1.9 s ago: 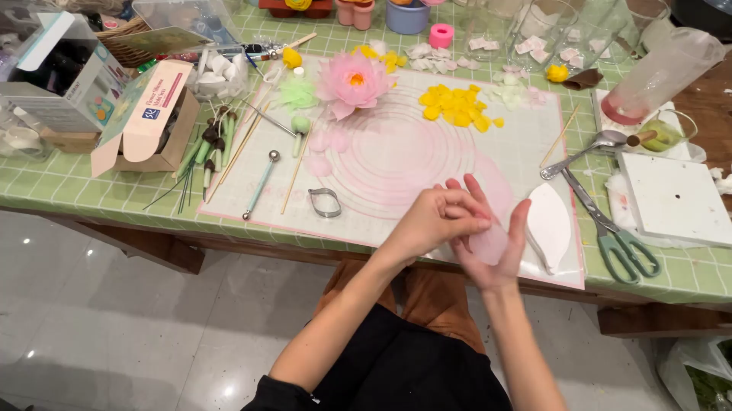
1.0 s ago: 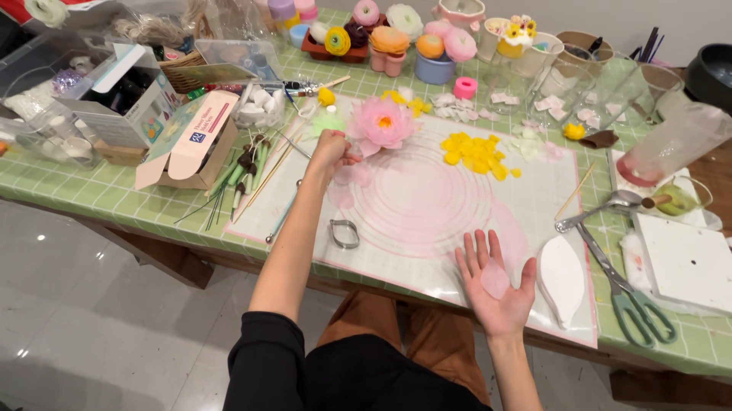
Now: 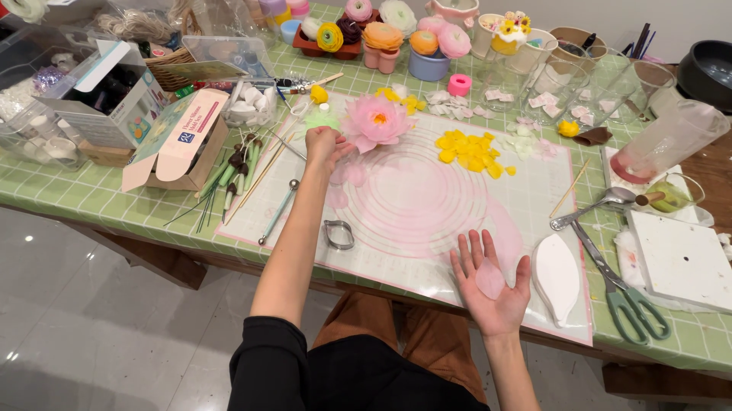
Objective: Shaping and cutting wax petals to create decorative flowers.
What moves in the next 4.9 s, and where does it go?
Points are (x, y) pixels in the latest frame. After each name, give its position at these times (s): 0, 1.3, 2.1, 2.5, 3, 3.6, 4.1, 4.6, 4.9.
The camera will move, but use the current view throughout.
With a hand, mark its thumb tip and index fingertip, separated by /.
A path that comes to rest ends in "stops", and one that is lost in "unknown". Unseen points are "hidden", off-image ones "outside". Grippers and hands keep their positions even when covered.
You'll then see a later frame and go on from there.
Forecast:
pink wax petal: (489, 279) (488, 280) (491, 278) (496, 276) (497, 281) (507, 293) (505, 290) (509, 295) (509, 295)
teal metal ball tool: (278, 212) (278, 212) (278, 212) (278, 212) (354, 206) (479, 288) (484, 285) (487, 288) (493, 286)
left hand: (337, 134)/(331, 129) (344, 144)/(343, 141) (342, 134)/(341, 133) (293, 199)/(280, 197) (354, 223)/(350, 220) (473, 293)/(459, 291) (473, 290)/(470, 283) (479, 291)/(473, 290) (484, 289)/(477, 287)
right hand: (527, 256)/(485, 232) (525, 254)/(483, 233) (531, 254)/(485, 231) (546, 253)/(483, 222) (551, 258)/(491, 223) (570, 272)/(502, 237) (570, 268)/(494, 233) (579, 272)/(500, 239) (577, 274)/(497, 239)

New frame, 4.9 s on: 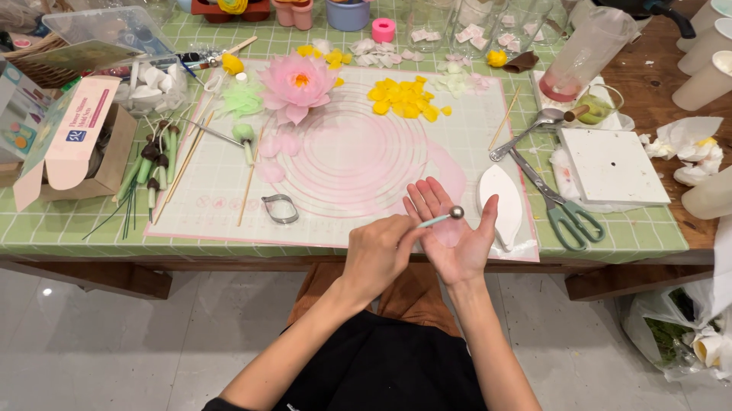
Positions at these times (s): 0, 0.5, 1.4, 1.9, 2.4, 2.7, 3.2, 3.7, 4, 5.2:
pink wax petal: (447, 229) (452, 230) (460, 226) (460, 219) (460, 218) (453, 224) (447, 224) (442, 218) (439, 222) (402, 235)
teal metal ball tool: (426, 224) (422, 221) (419, 226) (433, 236) (435, 243) (425, 214) (422, 226) (403, 228) (402, 224) (194, 200)
left hand: (419, 229)/(414, 228) (413, 226)/(412, 223) (414, 229)/(405, 232) (426, 241)/(417, 242) (430, 247)/(421, 248) (421, 221)/(414, 224) (416, 228)/(408, 231) (396, 227)/(388, 227) (392, 226)/(383, 230) (403, 221)/(393, 219)
right hand: (501, 195)/(428, 180) (507, 196)/(432, 181) (512, 193)/(442, 178) (513, 188)/(439, 170) (513, 186)/(438, 170) (504, 189)/(432, 174) (498, 187)/(427, 172) (490, 184)/(420, 169) (483, 182)/(419, 173) (451, 190)/(384, 172)

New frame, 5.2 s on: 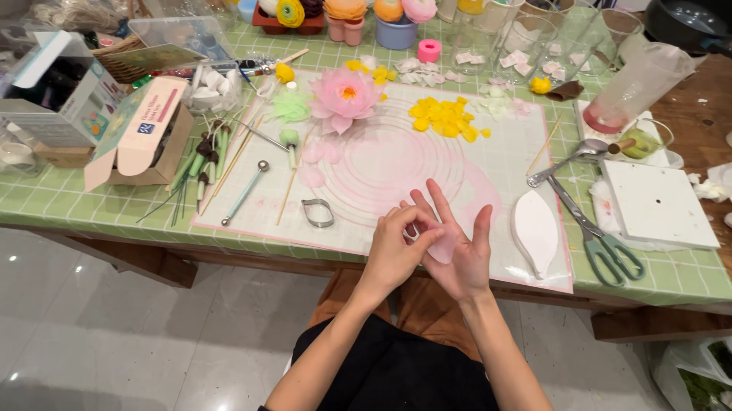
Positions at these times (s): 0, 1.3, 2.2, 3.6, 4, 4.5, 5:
pink wax petal: (441, 244) (426, 243) (385, 202) (283, 178) stops
metal petal cutter: (318, 212) (318, 212) (318, 212) (408, 188) (462, 171) (392, 195) (400, 204)
left hand: (441, 232)/(432, 229) (416, 225)/(422, 221) (370, 202)/(374, 202) (409, 205)/(411, 172) (464, 188)/(465, 156) (391, 216)/(403, 182) (396, 225)/(410, 185)
right hand: (494, 207)/(427, 183) (435, 239)/(415, 243) (433, 231)/(425, 216) (566, 226)/(555, 219) (553, 225)/(545, 217) (482, 218)/(476, 209) (438, 212)/(435, 198)

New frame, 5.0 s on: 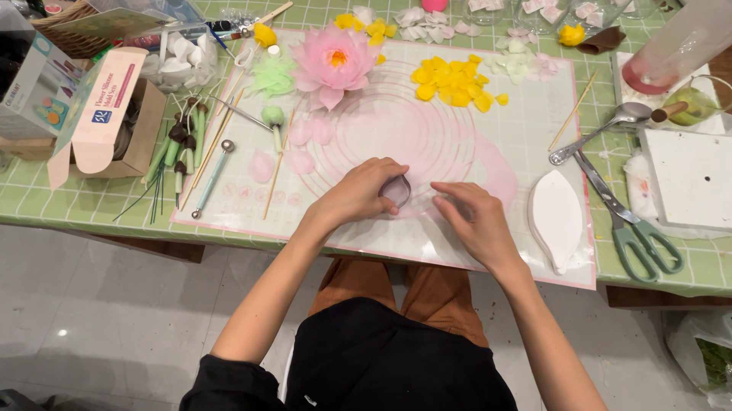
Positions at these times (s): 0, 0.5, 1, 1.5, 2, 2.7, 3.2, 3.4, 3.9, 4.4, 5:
metal petal cutter: (396, 192) (398, 192) (400, 187) (398, 195) (400, 191) (395, 192) (397, 191) (398, 192) (397, 195) (396, 195) (442, 201)
pink wax petal: hidden hidden hidden hidden hidden hidden hidden hidden hidden (395, 196) (442, 199)
left hand: (392, 215)/(406, 170) (395, 221)/(406, 175) (400, 214)/(405, 169) (394, 219)/(403, 173) (397, 214)/(405, 172) (393, 221)/(408, 164) (388, 215)/(406, 166) (388, 214)/(406, 171) (385, 212)/(401, 177) (392, 222)/(407, 170) (449, 209)/(448, 179)
right hand: (436, 203)/(433, 185) (430, 207)/(412, 190) (438, 209)/(413, 184) (435, 211)/(414, 187) (420, 208)/(414, 177) (410, 224)/(408, 191) (407, 218)/(415, 173) (406, 218)/(412, 175) (406, 222)/(412, 177) (405, 231)/(410, 184) (452, 222)/(458, 181)

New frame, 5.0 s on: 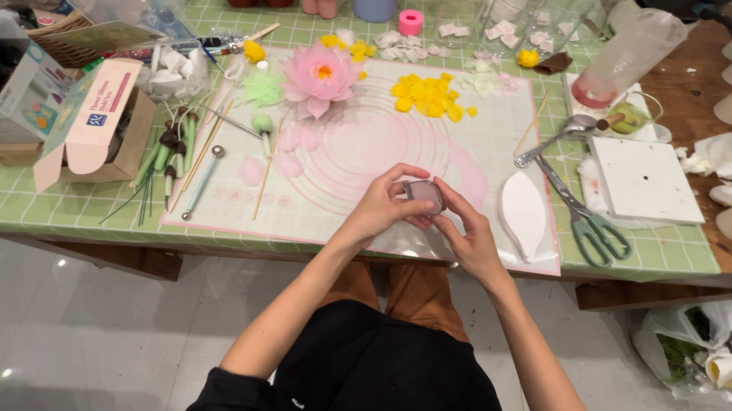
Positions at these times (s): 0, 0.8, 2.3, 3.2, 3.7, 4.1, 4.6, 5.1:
metal petal cutter: (423, 198) (401, 217) (320, 211) stops
pink wax petal: (423, 196) (410, 222) (563, 235) (528, 230) (532, 231) (535, 239) hidden hidden
left hand: (430, 204)/(428, 178) (394, 206)/(407, 200) (525, 266)/(532, 247) (536, 193)/(532, 192) (544, 205)/(539, 203) (547, 226)/(545, 222) (534, 253)/(542, 248) (531, 257)/(532, 256)
right hand: (433, 218)/(437, 180) (427, 224)/(420, 208) (583, 243)/(577, 237) (544, 232)/(538, 232) (544, 232)/(545, 228) (556, 231)/(553, 228) (570, 234)/(566, 226) (555, 259)/(553, 240)

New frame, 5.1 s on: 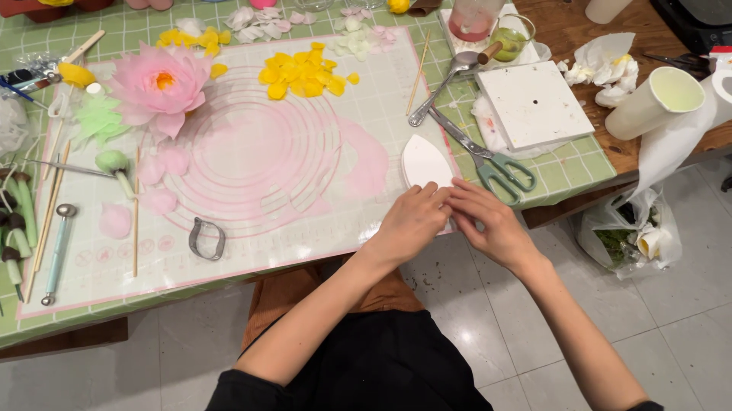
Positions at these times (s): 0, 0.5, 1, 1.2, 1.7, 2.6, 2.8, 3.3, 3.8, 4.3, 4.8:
white petal veining mold: (427, 175) (427, 170) (425, 170) (426, 170) (426, 167) (424, 164) (427, 165) (427, 162) (429, 161) stops
left hand: (434, 222)/(435, 222) (437, 210)/(440, 199) (426, 206)/(436, 187) (421, 200)/(428, 185) (428, 202)/(426, 195) (417, 188)/(420, 185) (427, 205)/(424, 182) (414, 183)/(421, 180) (416, 184)/(424, 171) (424, 188)/(428, 165) (425, 182)/(426, 167)
right hand: (456, 218)/(449, 200) (454, 212)/(448, 196) (450, 211)/(447, 188) (451, 203)/(449, 191) (452, 199)/(451, 183) (455, 189)/(439, 178) (461, 187)/(442, 178) (445, 198)/(444, 167) (456, 183)/(440, 169) (453, 176)/(442, 165) (453, 174)/(441, 172)

